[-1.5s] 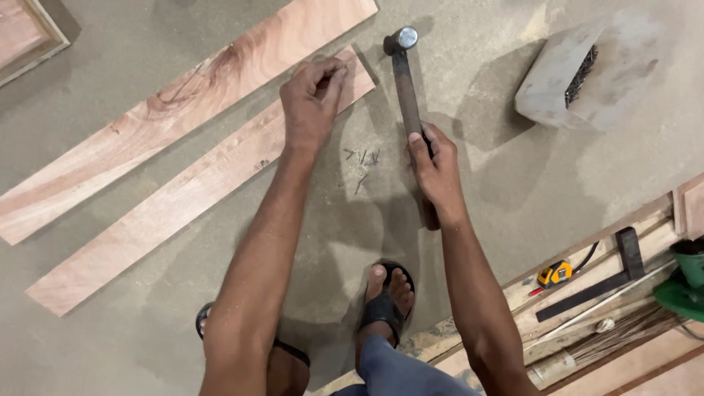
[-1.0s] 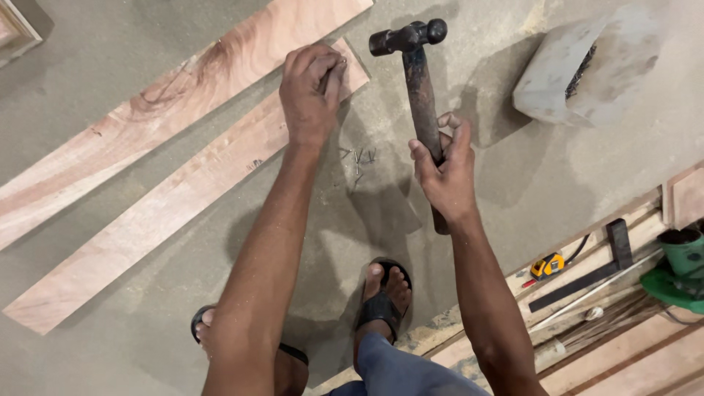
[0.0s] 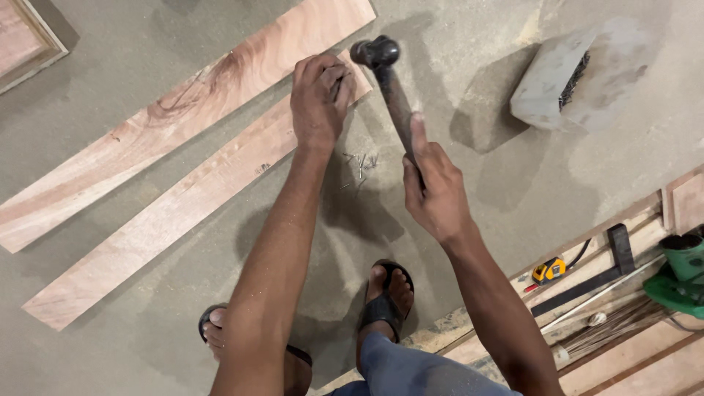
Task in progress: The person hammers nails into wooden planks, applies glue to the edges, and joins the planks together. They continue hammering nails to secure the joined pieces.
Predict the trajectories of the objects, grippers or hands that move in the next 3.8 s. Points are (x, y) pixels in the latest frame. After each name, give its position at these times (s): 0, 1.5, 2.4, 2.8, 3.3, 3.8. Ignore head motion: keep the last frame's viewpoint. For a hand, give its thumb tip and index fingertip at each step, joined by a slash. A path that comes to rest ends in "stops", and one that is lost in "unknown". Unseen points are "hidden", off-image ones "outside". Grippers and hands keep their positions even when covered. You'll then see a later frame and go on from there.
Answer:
ball-peen hammer: (404, 126) (444, 131) (418, 157) (418, 171) (391, 178) (369, 182)
narrow pale wooden plank: (200, 192) (211, 182) (274, 139) stops
small nail: (347, 74) (352, 79) (412, 59) (439, 50) hidden hidden
small nail: hidden hidden hidden (310, 175) (271, 151) (270, 154)
left hand: (351, 77)/(344, 69) (298, 146)/(281, 109) (343, 166)/(339, 157) (318, 160)/(318, 147) (281, 135)/(278, 130) (282, 137)/(273, 134)
right hand: (407, 162)/(418, 114) (438, 160)/(464, 119) (412, 179)/(438, 137) (411, 190)/(435, 146) (387, 195)/(401, 150) (368, 197)/(371, 156)

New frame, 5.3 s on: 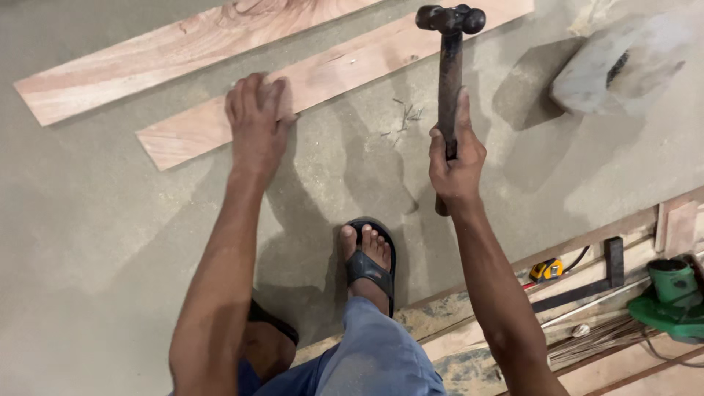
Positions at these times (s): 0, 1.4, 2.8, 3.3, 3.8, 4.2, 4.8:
ball-peen hammer: (449, 108) (311, 133) (271, 140) (260, 142) (373, 138) (445, 116) (440, 114)
narrow pale wooden plank: (336, 70) (374, 45) (374, 45) (374, 45) (340, 63) (315, 71) (315, 71)
small nail: (352, 62) (317, 66) stops
small nail: hidden (154, 134) (150, 134) (130, 144) (109, 155) (90, 164) (90, 164)
left hand: (294, 122)/(279, 83) (211, 119)/(205, 111) (221, 116)/(213, 111) (252, 122)/(192, 106) (181, 127)/(155, 125) (333, 123)/(339, 108) (396, 135)/(396, 121)
right hand: (437, 132)/(466, 91) (317, 152)/(310, 105) (296, 162)/(260, 124) (283, 162)/(246, 127) (374, 156)/(382, 116) (431, 128)/(437, 113) (425, 131)/(433, 111)

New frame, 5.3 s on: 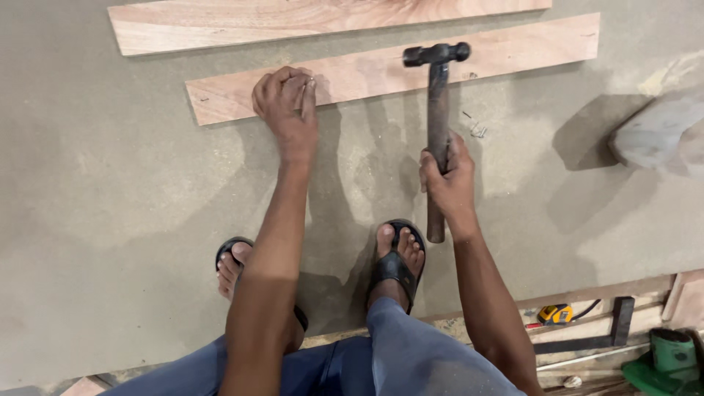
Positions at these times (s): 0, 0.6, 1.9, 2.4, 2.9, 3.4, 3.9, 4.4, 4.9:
ball-peen hammer: (438, 137) (369, 125) (371, 123) (509, 139) (519, 139) (488, 127) (503, 147) (474, 122) (472, 118)
small nail: (311, 78) (313, 81) hidden (238, 91) stops
small nail: hidden hidden hidden hidden (474, 131) (420, 84) (425, 58) stops
left hand: (313, 87)/(310, 82) (316, 85)/(308, 79) (315, 82)/(279, 55) (420, 146)/(433, 128) (454, 146)/(464, 136) (428, 87)/(426, 83) (425, 62)/(422, 57) stops
right hand: (425, 154)/(433, 131) (374, 152)/(373, 107) (374, 153)/(379, 110) (497, 148)/(541, 115) (506, 151)/(549, 121) (480, 138)/(514, 98) (498, 155)/(531, 117) (470, 145)/(494, 101) (468, 142)/(492, 92)

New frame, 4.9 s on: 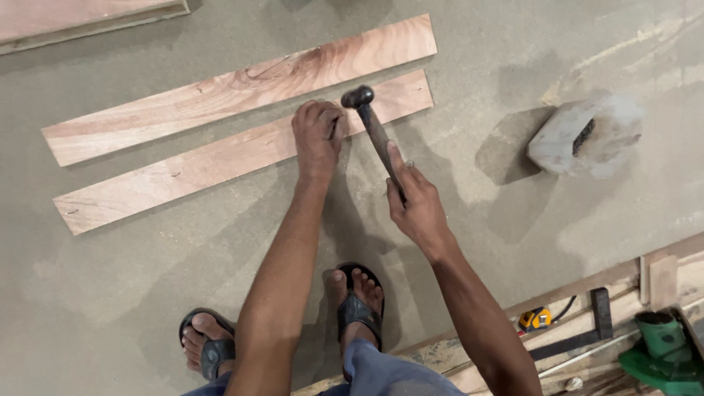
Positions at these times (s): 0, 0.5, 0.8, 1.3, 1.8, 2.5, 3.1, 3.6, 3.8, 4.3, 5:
ball-peen hammer: (388, 161) (384, 148) (461, 172) (476, 188) stops
narrow pale wooden plank: (251, 151) (251, 151) (257, 149) (297, 153) stops
small nail: (418, 90) (419, 91) (419, 92) (453, 84) stops
small nail: (72, 212) (73, 210) (74, 208) (126, 220) (126, 220) (126, 220) (126, 220) hidden hidden hidden hidden
left hand: (344, 120)/(338, 112) (328, 134)/(320, 94) (339, 140)/(326, 100) (365, 108)/(333, 64) (339, 22)/outside (344, 16)/outside (363, 15)/outside outside outside outside (275, 99)/(240, 51)
right hand: (388, 183)/(392, 140) (385, 171)/(392, 136) (453, 193)/(473, 168) outside outside outside (334, 63)/outside outside outside (385, 79)/(384, 52) (396, 33)/outside

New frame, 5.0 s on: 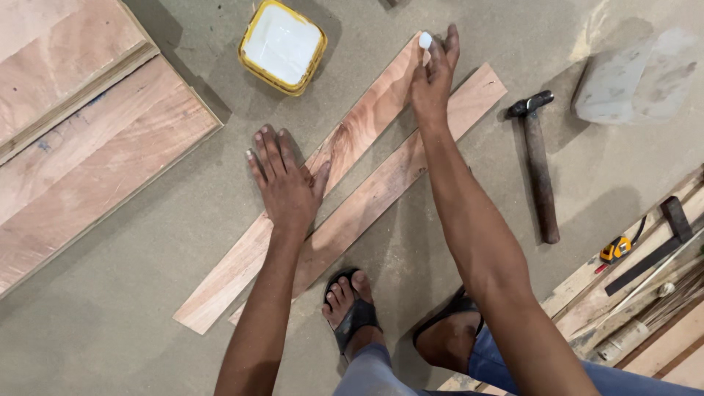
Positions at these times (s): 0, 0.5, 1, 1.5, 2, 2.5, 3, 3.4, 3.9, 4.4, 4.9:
wooden plank with dark grain: (313, 181) (302, 177) (302, 177) (302, 177) (302, 177) (302, 177) (302, 177) (302, 177) (300, 172) (304, 165) (347, 117)
left hand: (327, 162)/(278, 131) (321, 154)/(278, 127) (305, 155)/(280, 124) (304, 135)/(275, 104) (304, 124)/(275, 93) (304, 129)/(276, 99) (307, 131)/(277, 98) (310, 133)/(276, 95) (291, 185)/(273, 164) (322, 195)/(278, 162) (349, 154)/(314, 118)
right hand: (421, 55)/(427, 4) (392, 91)/(389, 35) (343, 148)/(339, 107) (287, 106)/(271, 41) (331, 114)/(315, 71) (433, 36)/outside (399, 89)/(393, 28) (363, 138)/(359, 81) (313, 109)/(306, 52) (316, 104)/(310, 47) (387, 113)/(383, 59)

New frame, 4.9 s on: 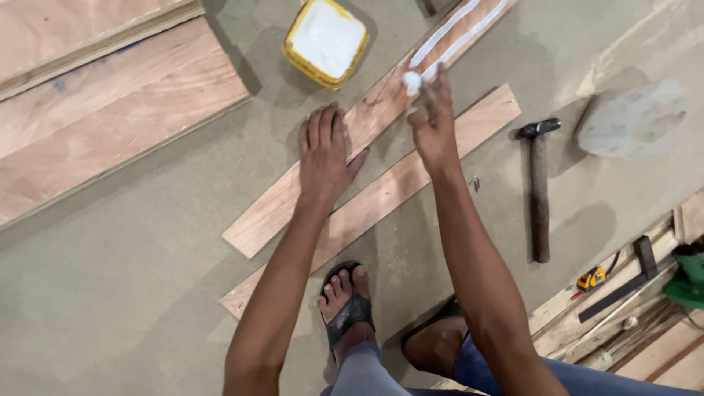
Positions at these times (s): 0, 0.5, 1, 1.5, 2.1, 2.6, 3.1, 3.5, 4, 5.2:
wooden plank with dark grain: (376, 112) (398, 97) (394, 100) (407, 95) (421, 68) (421, 68) (421, 68) (421, 68) (421, 68) (433, 55)
left hand: (366, 151)/(339, 110) (387, 114)/(370, 80) (299, 168)/(298, 136) (320, 207)/(289, 168) (327, 175)/(304, 141) (336, 168)/(314, 132) (331, 178)/(303, 139) (330, 175)/(304, 137) (331, 172)/(306, 134) (327, 181)/(294, 149)
right hand: (412, 115)/(417, 63) (425, 76)/(425, 18) (365, 132)/(366, 80) (351, 144)/(348, 95) (337, 98)/(351, 44) (316, 63)/(333, 37) (460, 56)/(481, 2) (417, 104)/(428, 42) (370, 155)/(369, 110) (345, 95)/(356, 61)

